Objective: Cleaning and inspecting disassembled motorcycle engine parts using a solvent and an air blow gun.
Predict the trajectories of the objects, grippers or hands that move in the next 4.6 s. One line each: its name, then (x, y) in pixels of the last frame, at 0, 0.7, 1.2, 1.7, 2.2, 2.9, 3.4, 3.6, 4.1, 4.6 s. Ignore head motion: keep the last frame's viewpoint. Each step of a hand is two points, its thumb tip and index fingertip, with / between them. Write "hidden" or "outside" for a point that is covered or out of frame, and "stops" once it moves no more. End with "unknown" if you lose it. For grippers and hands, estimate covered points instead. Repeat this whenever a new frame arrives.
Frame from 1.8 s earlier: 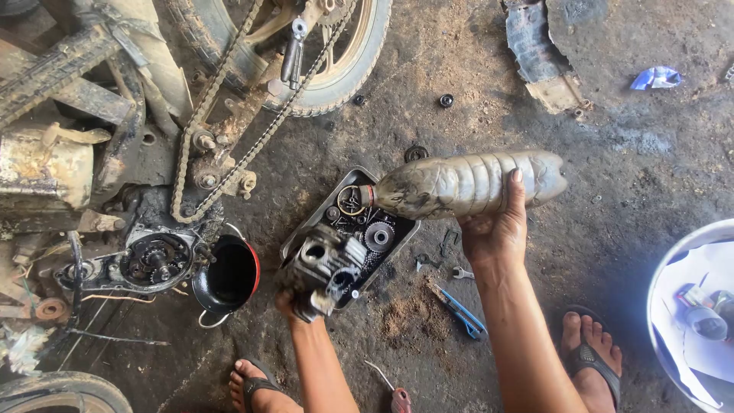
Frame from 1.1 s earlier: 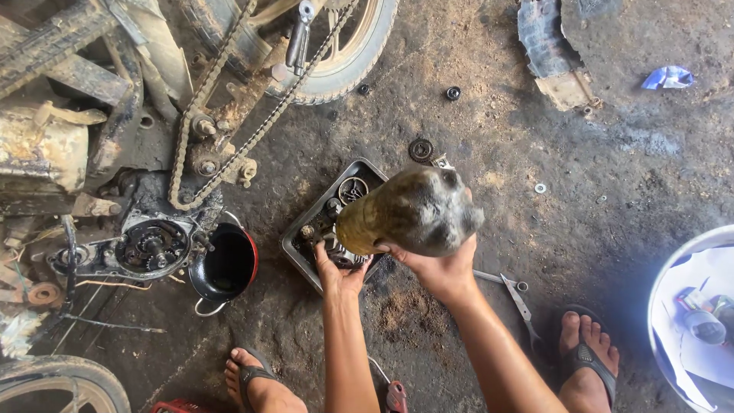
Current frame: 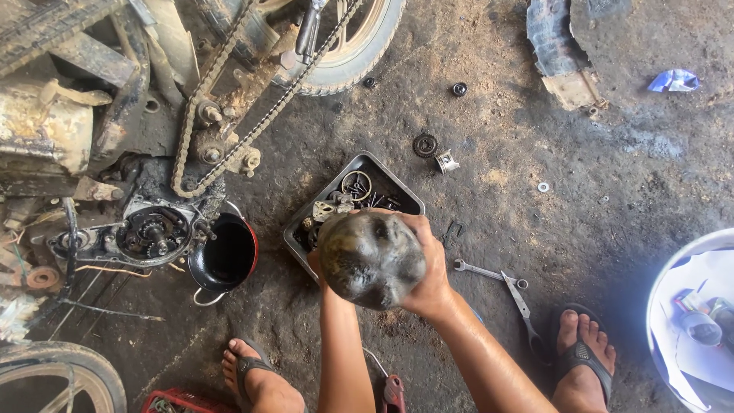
dirty plastic solvent bottle: (370, 258) (384, 243) (396, 237) (401, 231) (402, 238) (415, 227) (427, 222) (426, 234) (425, 266) (420, 256)
finned metal cylinder head: (328, 215) (333, 218) (338, 235) (339, 242) (350, 249) (344, 223) (346, 217) (343, 218) (345, 209) (345, 210)
left hand: (334, 227)/(337, 233) (369, 237)/(326, 224) (380, 243)/(326, 232) (363, 240)/(323, 223) (347, 216)/(341, 203) (347, 217)/(320, 206) (382, 224)/(325, 215) (379, 234)/(327, 220) (375, 230)/(324, 221) (382, 237)/(323, 221)
right hand: (362, 272)/(393, 216) (374, 258)/(407, 207) (379, 255)/(415, 210) (376, 249)/(414, 208) (375, 256)/(414, 212) (389, 242)/(425, 207) (401, 240)/(449, 203) (401, 265)/(449, 211) (478, 218)/(435, 204) (401, 284)/(453, 217)

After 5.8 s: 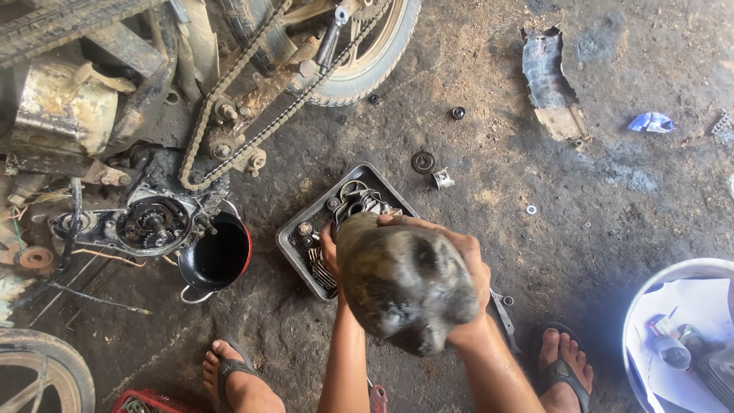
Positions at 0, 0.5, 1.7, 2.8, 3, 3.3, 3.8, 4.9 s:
dirty plastic solvent bottle: (404, 280) (413, 278) (448, 263) (471, 269) (455, 275) (449, 284) (451, 268) (467, 251)
finned metal cylinder head: (360, 215) (366, 211) (362, 219) (346, 220) (344, 216) (341, 214) (337, 221) (333, 221)
left hand: (356, 232)/(334, 222) (344, 233)/(350, 225) (397, 238)/(341, 216) (348, 240)/(347, 233) (347, 242)/(348, 238) (353, 246)/(330, 214) (343, 249)/(330, 218) (318, 245)/(332, 223)
right hand: (394, 283)/(431, 235) (443, 255)/(446, 232) (526, 240)/(467, 210) (512, 269)/(479, 229) (499, 270)/(448, 205) (482, 285)/(424, 221) (497, 296)/(447, 261) (437, 287)/(453, 251)

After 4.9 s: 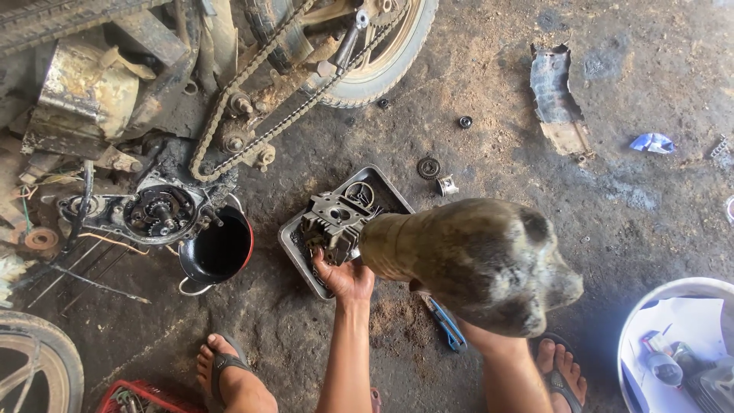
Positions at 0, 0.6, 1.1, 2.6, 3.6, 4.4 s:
dirty plastic solvent bottle: (470, 259) (475, 263) (474, 269) (484, 265) (471, 262) (476, 261)
finned metal cylinder head: (336, 225) (335, 228) (339, 236) (339, 231) (329, 232) (327, 247)
left hand: (320, 247)/(334, 227) (321, 246)/(356, 221) (323, 245)/(368, 225) (320, 240)/(348, 221) (323, 244)/(349, 231) (332, 250)/(345, 244)
right hand: (439, 293)/(456, 258) (426, 288)/(453, 227) (396, 297)/(431, 221) (432, 279)/(464, 218) (424, 283)/(452, 221) (431, 287)/(456, 224)

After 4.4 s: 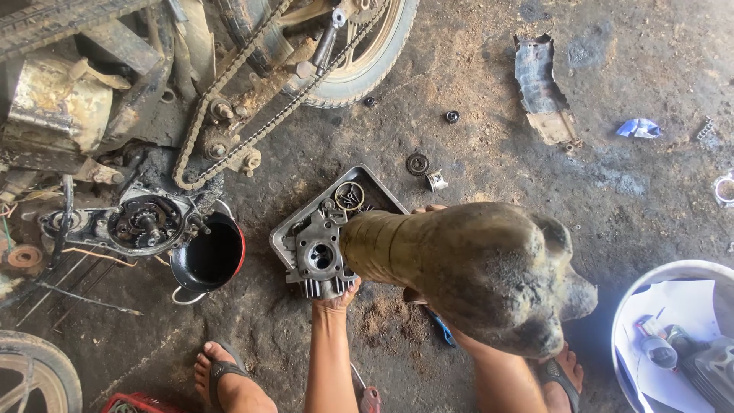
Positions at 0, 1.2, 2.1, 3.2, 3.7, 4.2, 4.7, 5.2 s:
dirty plastic solvent bottle: (467, 267) (457, 267) (457, 229) (473, 210) (472, 205) (415, 226) (411, 231) (405, 233)
finned metal cylinder head: (320, 255) (325, 248) (324, 242) (336, 244) (344, 239) (343, 252) (338, 256) (336, 253)
left hand: (325, 258)/(337, 251) (339, 258)/(343, 253) (326, 254)/(353, 241) (323, 251)/(329, 245) (354, 264)/(325, 234) (356, 269)/(335, 238) (360, 260)/(336, 244) (338, 257)/(329, 281)
right hand: (422, 295)/(445, 230) (451, 270)/(442, 221) (423, 266)/(458, 229) (507, 204)/(515, 192) (480, 205)/(502, 192) (394, 248)/(420, 224) (390, 255)/(412, 231) (382, 258)/(406, 233)

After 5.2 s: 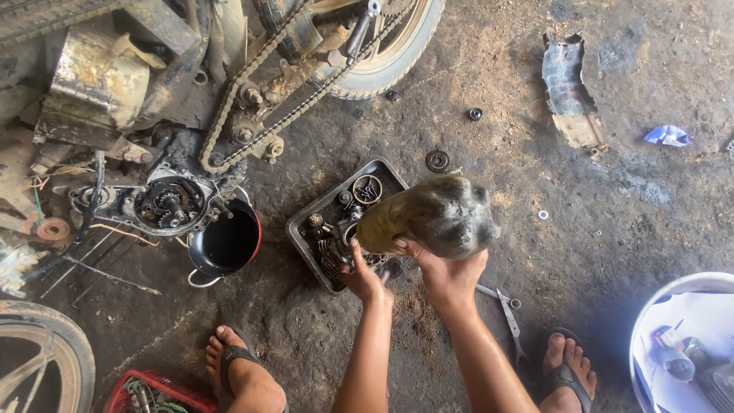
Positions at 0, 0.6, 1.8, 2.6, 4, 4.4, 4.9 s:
dirty plastic solvent bottle: (427, 218) (454, 220) (458, 245) (447, 235) (481, 251) (491, 240) (507, 234)
finned metal cylinder head: (351, 237) (352, 228) (354, 219) (341, 216) (359, 264) (347, 250) (345, 239)
left hand: (353, 241)/(343, 266) (357, 247)/(343, 243) (343, 222)/(363, 227) (350, 239)/(313, 209) (322, 253)/(341, 244) (318, 250)/(337, 238) (320, 258)/(339, 200)
right hand: (402, 242)/(428, 219) (430, 249)/(456, 220) (420, 263)/(444, 214) (420, 267)/(444, 244) (444, 281)/(453, 248) (458, 280)/(468, 244) (474, 285)/(494, 237)

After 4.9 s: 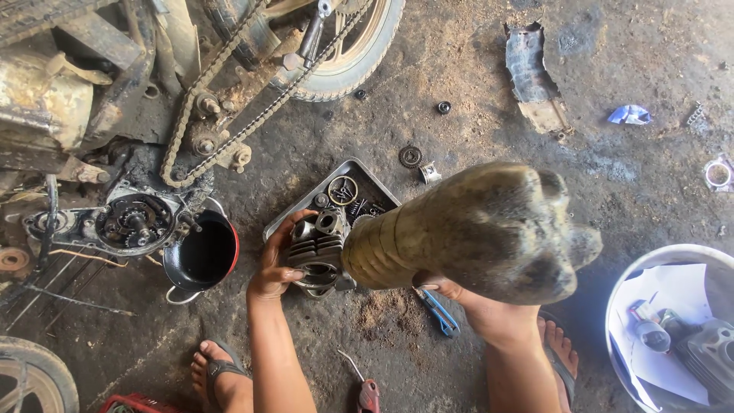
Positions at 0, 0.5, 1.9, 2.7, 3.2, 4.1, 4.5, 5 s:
dirty plastic solvent bottle: (470, 234) (440, 243) (470, 210) (514, 233) stops
finned metal cylinder head: (318, 250) (328, 232) (350, 241) stops
red air blow gun: (368, 395) (368, 395) (368, 395) (368, 395) (356, 406) outside outside outside
left hand: (293, 272)/(310, 211) (344, 255)/(322, 209) (332, 223)/(328, 209) (283, 210)/(305, 203) (235, 234)/(291, 199) (282, 222)/(315, 193) (322, 221)/(324, 215) (303, 233)/(298, 248)
right hand: (443, 287)/(461, 237) (409, 290)/(428, 254) (516, 203)/(491, 197) (476, 265)/(460, 268) (369, 387)/(379, 371) (334, 384)/(342, 333) (347, 371)/(359, 330) (332, 381)/(343, 342)

